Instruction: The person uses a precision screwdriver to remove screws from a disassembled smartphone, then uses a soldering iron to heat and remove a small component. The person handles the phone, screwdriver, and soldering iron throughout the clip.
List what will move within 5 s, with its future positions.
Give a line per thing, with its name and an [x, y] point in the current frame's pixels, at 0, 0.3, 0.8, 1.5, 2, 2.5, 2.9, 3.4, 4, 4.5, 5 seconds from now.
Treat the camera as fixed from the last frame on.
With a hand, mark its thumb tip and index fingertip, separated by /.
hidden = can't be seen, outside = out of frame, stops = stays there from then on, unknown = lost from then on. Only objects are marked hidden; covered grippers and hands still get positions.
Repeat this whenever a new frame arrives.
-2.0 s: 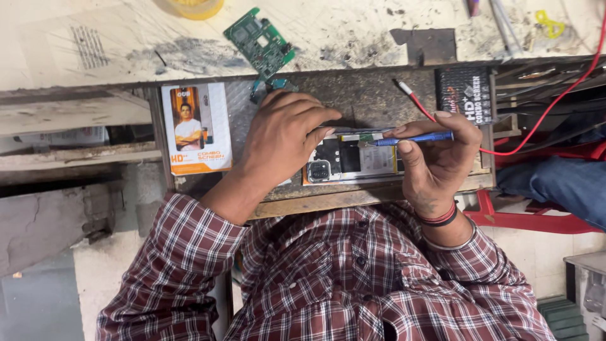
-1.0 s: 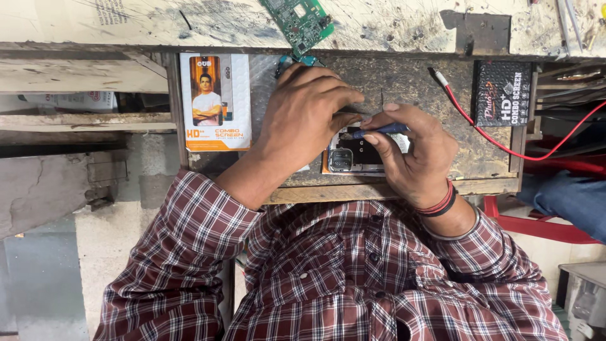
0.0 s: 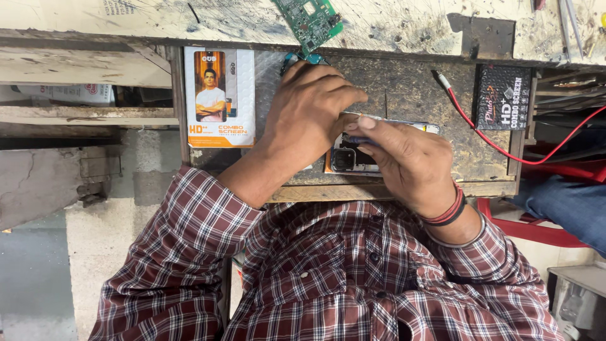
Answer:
blue precision screwdriver: [365, 141] [366, 139] [362, 135] [360, 135] hidden hidden hidden [422, 100] [445, 103] stops
smartphone with open back: [379, 150] [380, 149] [377, 149] [373, 152] [373, 151] [379, 149] [378, 147] [382, 147] [381, 150] [380, 141] [399, 117]
left hand: [359, 120]/[358, 97] [363, 121]/[358, 97] [350, 112]/[356, 93] [350, 114]/[348, 95] [345, 113]/[348, 96] [344, 117]/[348, 98] [338, 114]/[349, 97] [349, 115]/[349, 101] [347, 108]/[346, 92] [342, 135]/[365, 125] [370, 117]/[425, 71]
right hand: [356, 146]/[363, 120] [355, 143]/[362, 116] [351, 140]/[356, 112] [346, 142]/[351, 115] [343, 145]/[345, 119] [342, 147]/[341, 124] [341, 147]/[343, 117] [423, 108]/[432, 106] [392, 182]/[393, 135] [414, 167]/[412, 138] [413, 147]/[397, 119]

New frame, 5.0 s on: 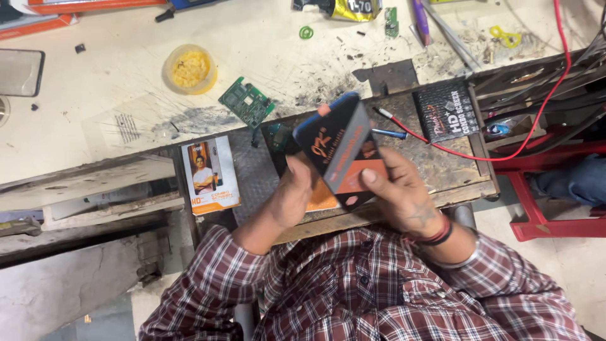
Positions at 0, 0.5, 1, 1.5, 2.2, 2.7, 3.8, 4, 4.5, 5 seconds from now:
smartphone with open back: [341, 153] [340, 147] [337, 147] [341, 147] [346, 155] [341, 149] [330, 146] [329, 146] [331, 149] [324, 147]
left hand: [293, 164]/[346, 115] [288, 126]/[360, 116] [285, 125]/[357, 112] [298, 122]/[362, 111] [311, 125]/[370, 117] [300, 123]/[358, 106] [286, 121]/[352, 108] [285, 121]/[355, 111] [286, 122]/[358, 110] [273, 123]/[352, 108]
right hand: [368, 173]/[354, 154] [353, 181]/[365, 127] [371, 183]/[368, 143] [376, 214]/[374, 180] [389, 199]/[390, 168] [362, 217]/[357, 192] [376, 214]/[370, 192] [376, 214]/[371, 191] [384, 209]/[378, 189] [392, 184]/[391, 161]

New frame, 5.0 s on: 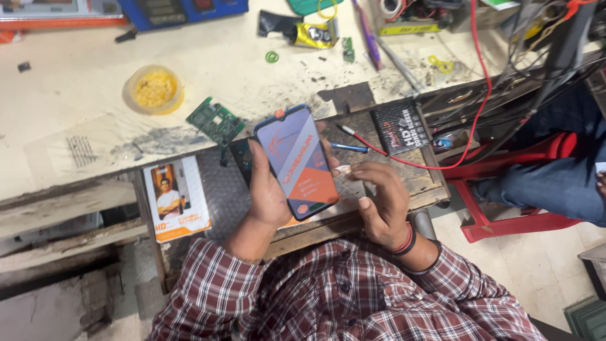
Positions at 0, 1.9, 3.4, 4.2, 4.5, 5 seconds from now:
smartphone with open back: [296, 162] [326, 190] stops
yellow glue tube: [312, 34] [319, 36] [301, 172] [316, 172] [316, 171] [325, 184]
left hand: [245, 142]/[319, 126] [307, 223]/[295, 178] [292, 216]/[286, 204] [244, 205]/[246, 198] [256, 206]/[257, 200] [261, 207]/[263, 198]
right hand: [360, 195]/[357, 174] [323, 24]/[338, 17] [287, 195]/[290, 143] [324, 205]/[309, 180] [327, 200]/[313, 186] [334, 201]/[319, 194]

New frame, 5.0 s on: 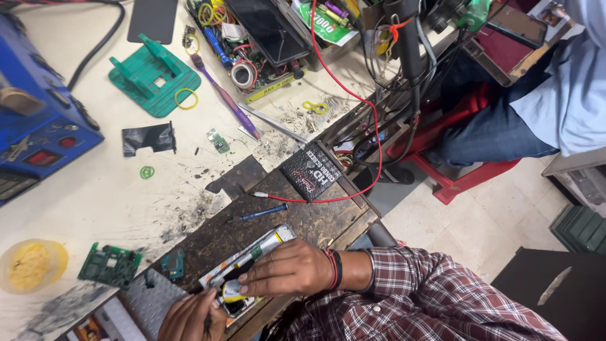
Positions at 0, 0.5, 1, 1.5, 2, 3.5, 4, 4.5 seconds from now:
yellow glue tube: [237, 289] [261, 264] [274, 258] [250, 282] [244, 290] [257, 286] [262, 281] [285, 238]
left hand: [213, 299]/[211, 289] [216, 293]/[208, 286] [236, 285]/[223, 278] [222, 300]/[215, 294] [226, 290]/[220, 288] [229, 299]/[222, 300] [229, 298]/[224, 300] [208, 310]/[202, 313]
right hand: [262, 288]/[244, 288] [270, 265]/[271, 253] [280, 261]/[282, 247] [260, 283]/[258, 279] [262, 294]/[253, 292] [262, 288]/[263, 283] [269, 286]/[271, 273] [285, 243]/[293, 228]

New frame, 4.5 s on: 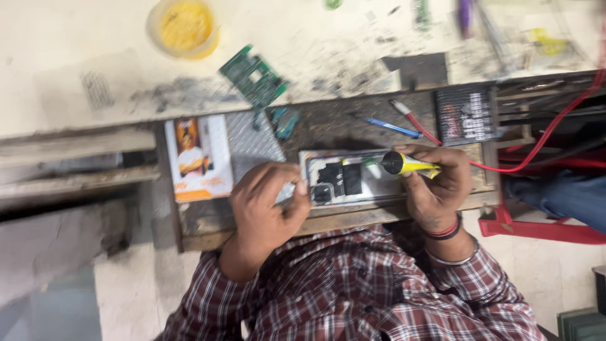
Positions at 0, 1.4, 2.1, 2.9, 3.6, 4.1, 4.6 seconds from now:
yellow glue tube: [407, 165] hidden [485, 162] [501, 102] [505, 103] [511, 107] [504, 116]
green-handled soldering iron: hidden hidden [372, 111] [411, 113] [414, 120] [409, 112] [406, 114]
left hand: [300, 183]/[295, 182] [321, 176]/[321, 163] [427, 133]/[451, 121] [381, 136]/[385, 113] [383, 140]/[387, 117] [383, 135]/[386, 112] [380, 137]/[380, 115]

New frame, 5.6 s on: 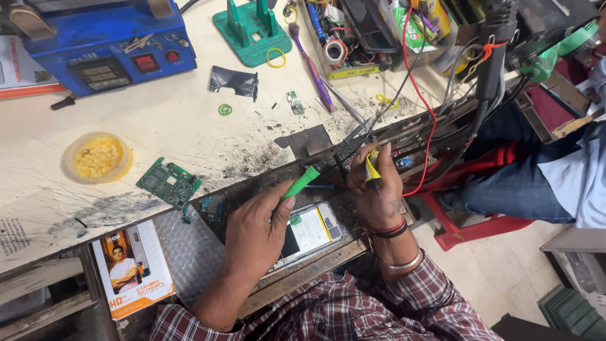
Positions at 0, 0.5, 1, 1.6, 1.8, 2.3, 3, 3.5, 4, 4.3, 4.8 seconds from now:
yellow glue tube: [373, 169] [368, 168] [324, 188] [302, 188] [302, 189] [308, 196] [315, 202] [316, 205] [354, 176] [365, 158] [369, 155]
green-handled soldering iron: [309, 175] [309, 175] [283, 180] [276, 181] [275, 181] [286, 186] [292, 187] [302, 186] [292, 178] [296, 181] [304, 184]
left hand: [293, 200]/[290, 182] [291, 200]/[289, 183] [311, 215]/[288, 182] [295, 198]/[289, 190] [297, 199]/[289, 192] [301, 206]/[290, 202] [306, 211]/[304, 209] [306, 209]/[300, 204] [287, 190]/[301, 194] [291, 191]/[301, 184] [297, 196]/[302, 181]
right hand: [392, 146]/[360, 158] [380, 153]/[364, 151] [327, 193]/[324, 180] [312, 206]/[305, 181] [310, 214]/[307, 183] [311, 216]/[310, 192] [319, 226]/[320, 190] [313, 219]/[318, 194] [350, 190]/[359, 172] [363, 169]/[369, 148] [365, 166]/[369, 147]

